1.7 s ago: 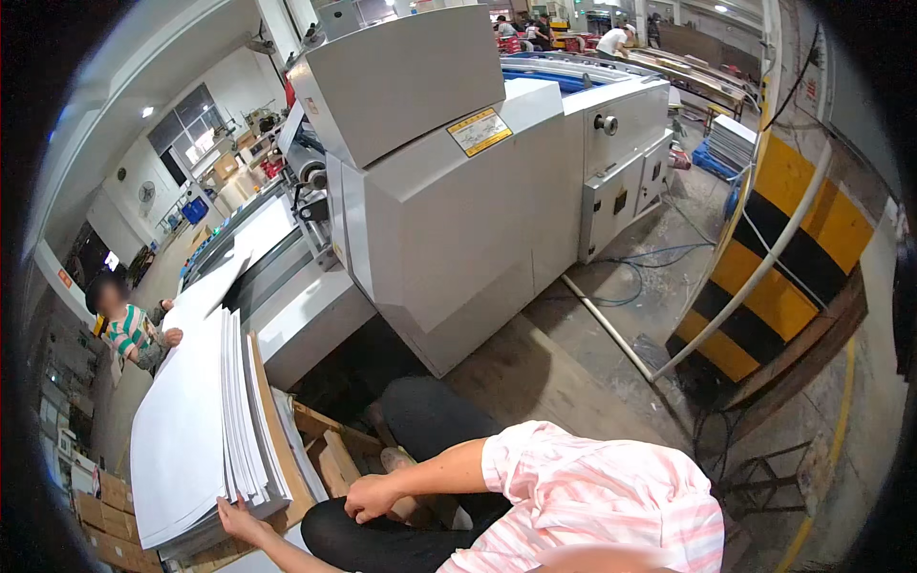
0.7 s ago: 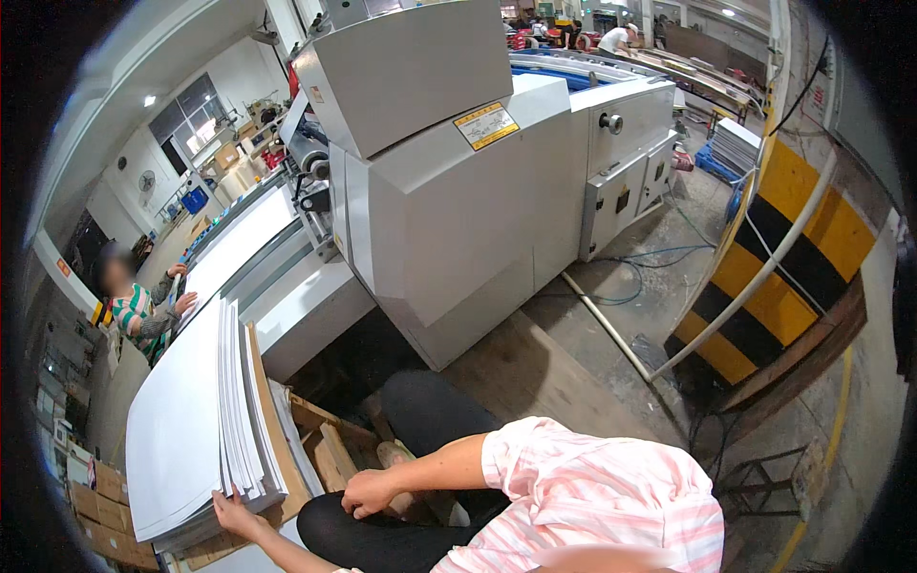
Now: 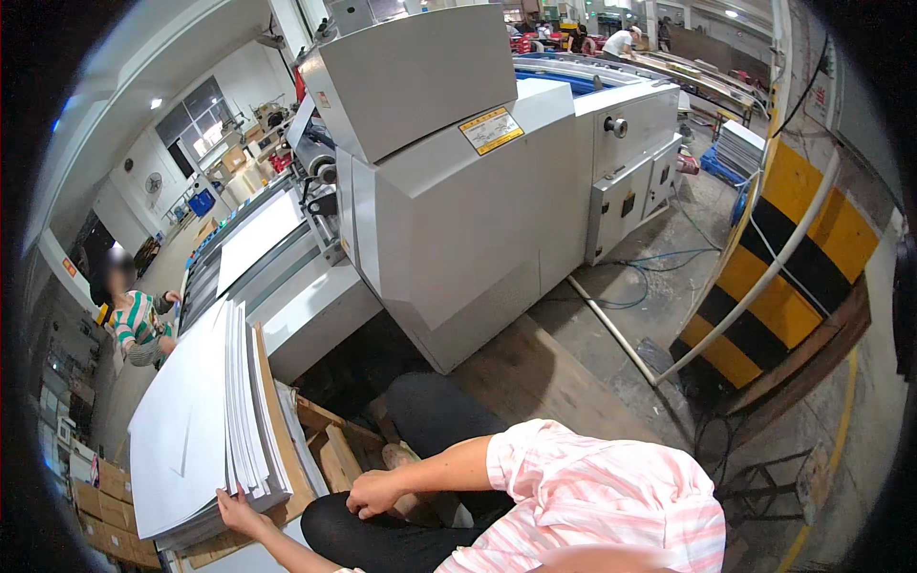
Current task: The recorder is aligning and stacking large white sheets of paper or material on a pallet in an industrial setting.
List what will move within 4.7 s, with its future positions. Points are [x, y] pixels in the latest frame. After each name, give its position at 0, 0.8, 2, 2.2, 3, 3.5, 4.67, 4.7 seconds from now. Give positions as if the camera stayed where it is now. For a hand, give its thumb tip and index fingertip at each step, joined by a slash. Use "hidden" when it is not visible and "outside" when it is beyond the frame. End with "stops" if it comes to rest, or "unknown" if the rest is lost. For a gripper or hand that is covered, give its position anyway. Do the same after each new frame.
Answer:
bunch of large white sheets: [183, 415] [184, 426] [175, 445] [177, 434] [172, 438] [166, 456] [158, 455] [158, 454]
left hand: [215, 489]/[221, 486] [224, 480]/[228, 476] [236, 499]/[238, 493] [236, 493]/[238, 488] [237, 485]/[238, 481] [235, 493]/[227, 482] stops
right hand: [365, 520]/[358, 513] [352, 535]/[342, 531] [231, 477]/[222, 473] [236, 469]/[229, 466] [236, 472]/[227, 469] [229, 470]/[220, 468] [209, 460]/[199, 461] [215, 464]/[204, 466]

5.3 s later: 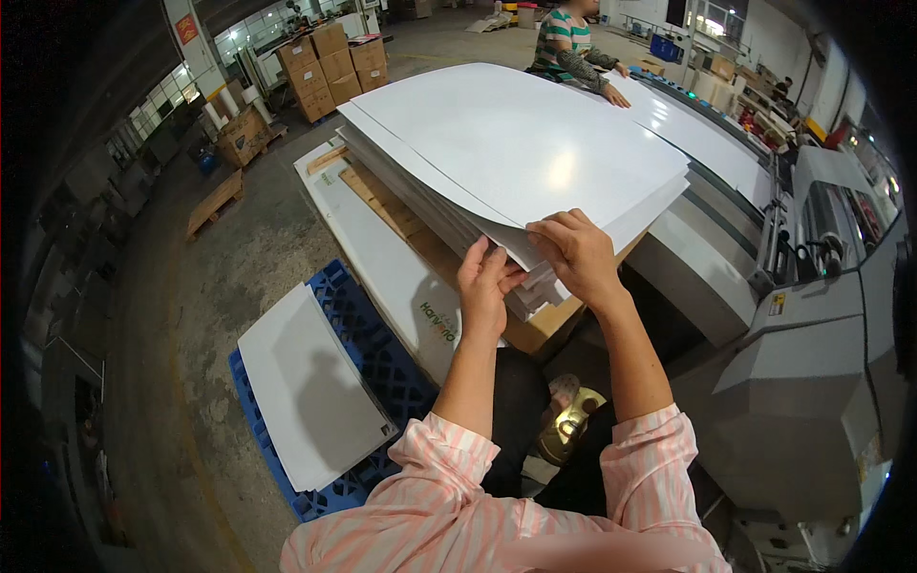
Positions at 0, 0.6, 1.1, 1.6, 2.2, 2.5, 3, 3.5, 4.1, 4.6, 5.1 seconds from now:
bunch of large white sheets: [516, 145] [583, 143] [553, 150] [563, 139] [519, 147] [523, 146] [520, 135] [505, 134] [529, 129] [523, 145] [523, 151]
left hand: [502, 246]/[500, 234] [506, 254]/[511, 255] [506, 255]/[511, 251] [507, 263]/[503, 247] [506, 246]/[494, 238] [510, 248]/[502, 234] [525, 249]/[534, 268] [526, 257]/[526, 273] [527, 262]/[524, 246] [505, 246]/[498, 236] [503, 246]/[495, 230]
right hand: [542, 246]/[536, 231] [541, 218]/[539, 203] [527, 244]/[524, 230] [546, 203]/[535, 196] [536, 250]/[532, 240] [544, 246]/[539, 231] [537, 233]/[530, 213] [531, 232]/[523, 219] [573, 194]/[555, 197] [538, 242]/[538, 231] [539, 236]/[536, 215]

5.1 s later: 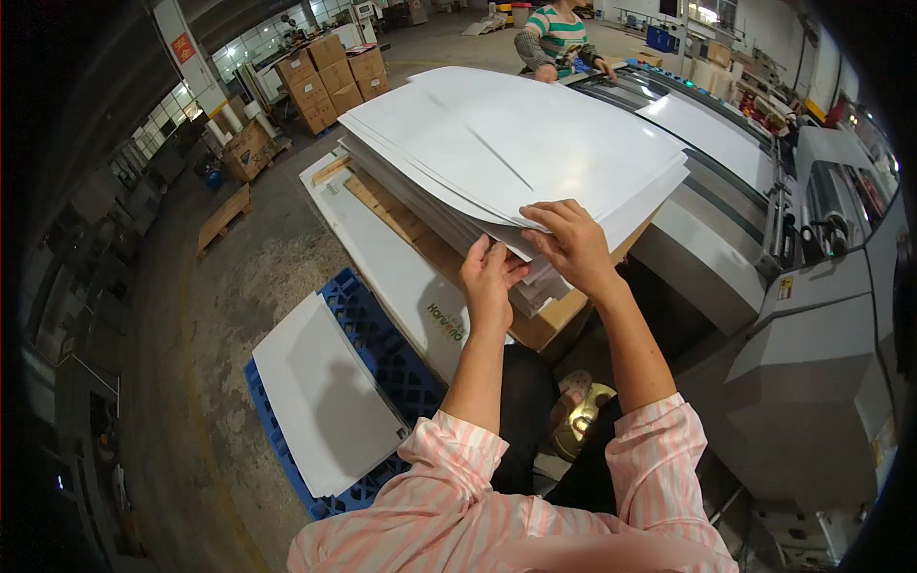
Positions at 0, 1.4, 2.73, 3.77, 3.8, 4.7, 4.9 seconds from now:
bunch of large white sheets: [513, 149] [520, 128] [518, 143] [515, 138] [520, 137] [511, 140] [514, 132]
left hand: [501, 243]/[494, 229] [520, 259]/[490, 238] [535, 276]/[520, 250] [508, 243]/[511, 242] [511, 246]/[518, 246] [502, 245]/[516, 240] [520, 252]/[520, 238]

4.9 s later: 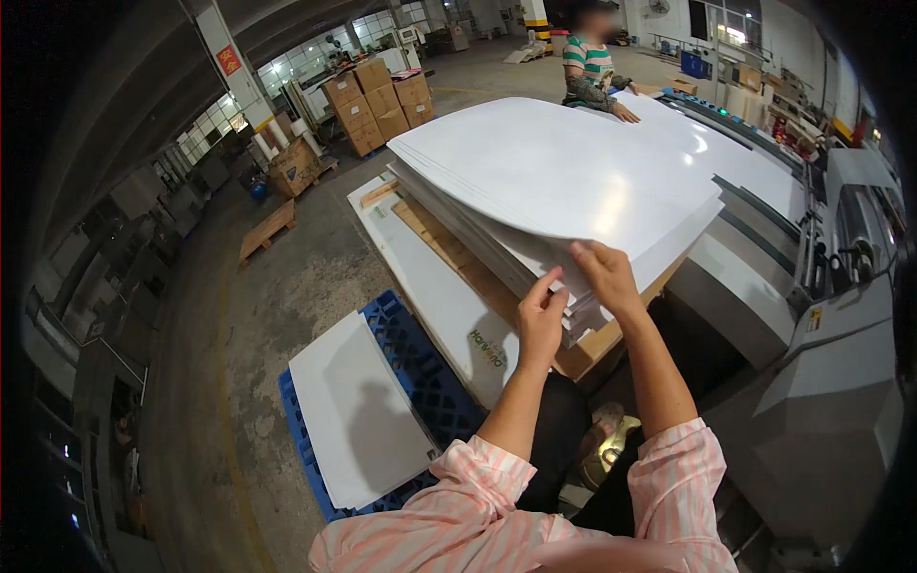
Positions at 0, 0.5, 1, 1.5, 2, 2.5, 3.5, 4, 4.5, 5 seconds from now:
left hand: [559, 285]/[559, 271] [544, 284]/[530, 268] [548, 276]/[546, 271] [549, 283]/[532, 273] [547, 281]/[532, 268] [549, 280]/[535, 266] [564, 292]/[566, 301] [552, 281]/[557, 270] [546, 284]/[517, 265] [546, 278]/[547, 269]
right hand: [574, 253]/[572, 251] [577, 268]/[570, 255] [593, 279]/[578, 263] [590, 236]/[584, 231] [589, 272]/[566, 256] [580, 271]/[572, 256] [613, 219]/[598, 221] [573, 272]/[572, 255] [577, 268]/[566, 256] [596, 277]/[569, 260]

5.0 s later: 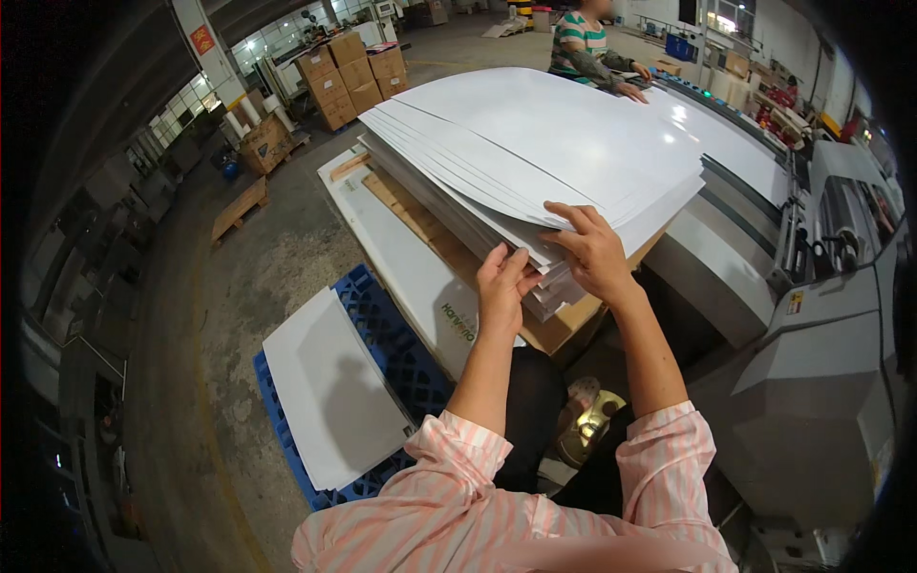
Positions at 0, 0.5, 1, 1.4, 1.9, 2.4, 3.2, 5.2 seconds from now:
left hand: [521, 249]/[522, 240] [528, 254]/[510, 245] [522, 251]/[523, 235] [526, 247]/[514, 241] [522, 248]/[503, 239] [533, 257]/[540, 270] [528, 248]/[535, 242] [535, 256]/[541, 270]
right hand: [574, 250]/[545, 232] [576, 198]/[563, 203] [560, 239]/[540, 221] [569, 256]/[552, 237] [562, 238]/[554, 221] [559, 212]/[552, 214] [546, 240]/[550, 225] [578, 199]/[563, 206]

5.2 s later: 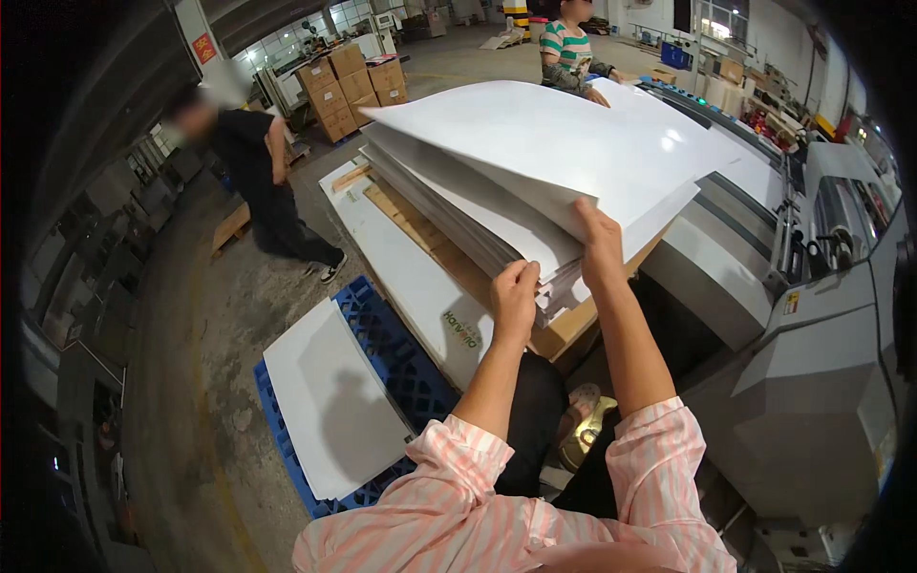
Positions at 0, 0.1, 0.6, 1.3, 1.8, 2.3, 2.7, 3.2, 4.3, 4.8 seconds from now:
bunch of large white sheets: [533, 140] [542, 142] [523, 155] [529, 162] [538, 158] [535, 153] [536, 147] [529, 154] stops
left hand: [535, 263]/[541, 275] [537, 264]/[541, 278] [526, 256]/[535, 251] [523, 255]/[516, 243] [521, 253]/[520, 243] [526, 253]/[534, 256] [529, 258]/[540, 274] [534, 261]/[541, 270] [524, 254]/[525, 246] [522, 251]/[514, 241]
right hand: [577, 206]/[563, 213] [583, 202]/[568, 210] [541, 255]/[544, 238] [552, 254]/[535, 237] [554, 251]/[556, 242] [558, 245]/[557, 233] [556, 224]/[550, 226] [547, 254]/[543, 243] [571, 256]/[550, 238] [562, 248]/[551, 225]

